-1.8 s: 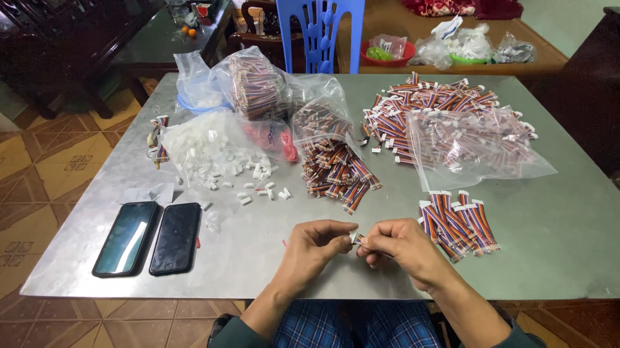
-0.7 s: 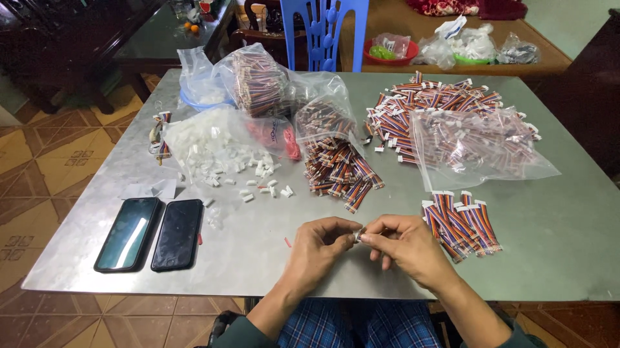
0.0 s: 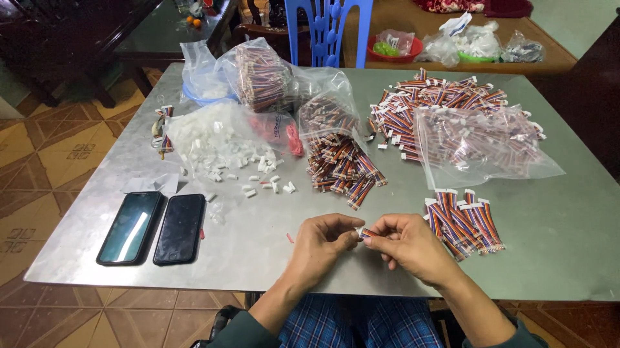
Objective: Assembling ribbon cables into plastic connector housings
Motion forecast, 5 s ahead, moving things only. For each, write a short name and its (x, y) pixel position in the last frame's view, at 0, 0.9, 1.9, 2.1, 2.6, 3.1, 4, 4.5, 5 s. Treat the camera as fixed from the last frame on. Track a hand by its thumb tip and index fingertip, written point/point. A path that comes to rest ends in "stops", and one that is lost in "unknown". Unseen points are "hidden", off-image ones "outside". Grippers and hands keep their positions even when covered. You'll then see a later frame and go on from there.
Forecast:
multicolored ribbon cable: (369, 234) (363, 235) (360, 231) (360, 231) (363, 229) (367, 230) (375, 245) stops
left hand: (356, 234)/(364, 225) (352, 233)/(361, 225) (353, 222)/(353, 237) (355, 224)/(356, 236) (352, 219)/(353, 235) (355, 222)/(356, 232) (353, 216)/(354, 234) (360, 231)/(362, 214) (363, 231)/(362, 216)
right hand: (363, 242)/(369, 245) (359, 238)/(360, 241) (359, 233)/(358, 237) (358, 233)/(357, 238) (356, 233)/(358, 235) (355, 234)/(357, 238) (362, 241)/(367, 252) (362, 237)/(363, 247) (364, 241)/(368, 228)

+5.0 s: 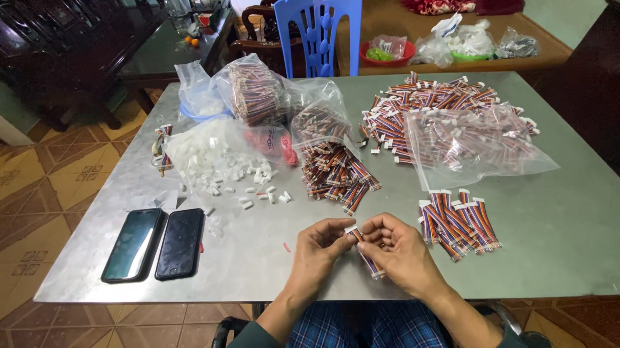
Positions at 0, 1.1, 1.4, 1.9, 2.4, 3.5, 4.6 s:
multicolored ribbon cable: (366, 253) (386, 235) (387, 235) (379, 240) (403, 226) (409, 223) (409, 223)
white plastic connector housing: (351, 229) (371, 208) (370, 208) (358, 214) (381, 217) (404, 209) (404, 209)
multicolored ribbon cable: hidden hidden hidden (335, 216) (333, 225) (361, 243) (350, 243)
left hand: (356, 237)/(355, 222) (357, 222)/(357, 209) (339, 220)/(341, 218) (325, 240)/(336, 237) (336, 245)/(335, 237) (362, 264)/(340, 247) (349, 235)/(349, 243)
right hand: (358, 247)/(361, 233) (370, 230)/(379, 241) (370, 230)/(376, 240) (364, 238)/(366, 243) (398, 227)/(404, 236) (354, 243)/(364, 256) (351, 246)/(355, 256)

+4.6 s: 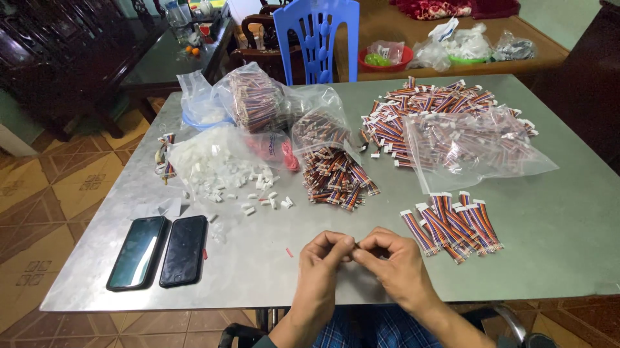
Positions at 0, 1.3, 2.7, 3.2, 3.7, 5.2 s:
white plastic connector housing: hidden (337, 239) (350, 240) stops
left hand: (351, 240)/(352, 247) (341, 243)/(335, 240) (349, 239)/(354, 232) (351, 243)/(356, 235) stops
right hand: (353, 251)/(357, 260) (357, 240)/(354, 243) (359, 244)/(357, 251) (360, 246)/(364, 256) (359, 250)/(365, 256) (358, 249)/(361, 253)

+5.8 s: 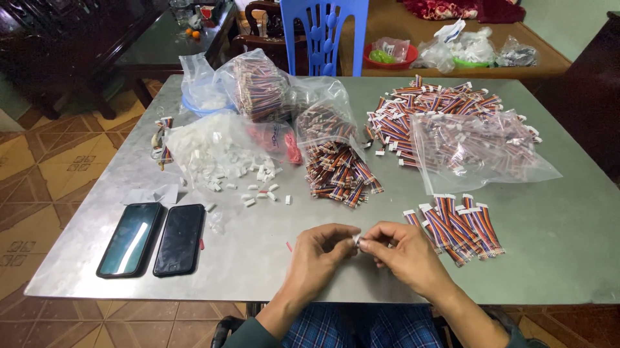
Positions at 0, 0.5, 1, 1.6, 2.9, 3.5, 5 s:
multicolored ribbon cable: (362, 242) (362, 240) (360, 238) (369, 237) (414, 243) (417, 245) (408, 230)
white plastic connector housing: (356, 238) (356, 235) (355, 234) (354, 232) (384, 221) stops
multicolored ribbon cable: hidden hidden hidden hidden hidden (343, 208) (363, 233)
left hand: (355, 243)/(360, 233) (352, 233)/(355, 243) (353, 232)/(355, 246) (349, 227)/(349, 246) (365, 219)/(356, 200) (330, 218)/(338, 202) (360, 251)/(339, 236)
right hand: (361, 244)/(359, 249) (360, 239)/(360, 246) (358, 239)/(358, 245) (353, 241)/(356, 247) (387, 232)/(389, 235) (391, 236)/(391, 233) (356, 250)/(356, 256)

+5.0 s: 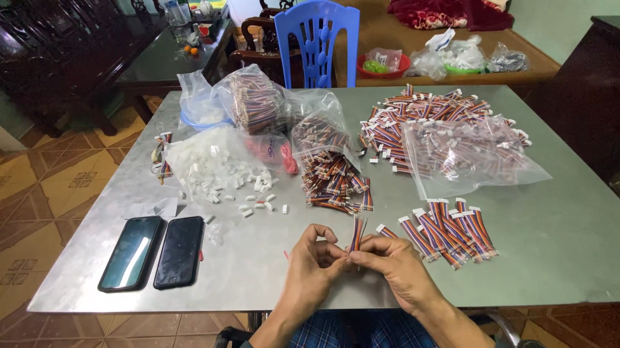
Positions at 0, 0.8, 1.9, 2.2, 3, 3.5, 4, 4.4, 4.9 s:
multicolored ribbon cable: (356, 240) (359, 247) (347, 248) (363, 254) (353, 244) (354, 243) (355, 245) (355, 247) (360, 253)
white plastic connector housing: (285, 209) (285, 209) (285, 209) (285, 209) (329, 243) (345, 241) (346, 243) (348, 244) (352, 250)
left hand: (355, 257)/(333, 244) (358, 268)/(339, 251) (344, 243)/(340, 250) (334, 234)/(328, 225) (335, 248)/(332, 238) (341, 239)/(349, 232) (344, 241)/(352, 234) (346, 244)/(353, 236) (348, 249)/(354, 240)
right hand: (350, 256)/(350, 262) (351, 249)/(358, 263) (346, 250)/(345, 262) (353, 246)/(352, 251) (352, 246)/(353, 253) (357, 246)/(353, 251) (356, 248)/(354, 255) stops

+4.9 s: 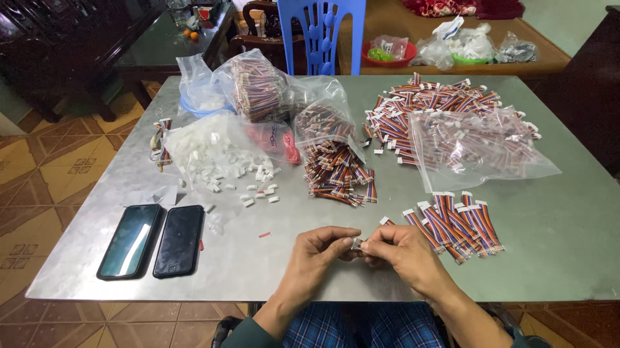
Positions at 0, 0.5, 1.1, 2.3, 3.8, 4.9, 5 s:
multicolored ribbon cable: (363, 246) (361, 247) (360, 245) (353, 243) (351, 239) (423, 226) (424, 222)
white plastic connector housing: (356, 243) (353, 245) (353, 242) (349, 241) (347, 234) (412, 221) (412, 219)
left hand: (352, 241)/(358, 232) (349, 246)/(359, 238) (348, 244)/(357, 235) (348, 234)/(351, 243) (343, 228)/(343, 247) (318, 231)/(322, 232) (316, 235)/(314, 237)
right hand: (361, 245)/(365, 254) (358, 249)/(365, 257) (356, 252)/(367, 257) (353, 246)/(355, 247) (351, 245)/(354, 255) (412, 231)/(428, 229) (407, 227)/(422, 222)

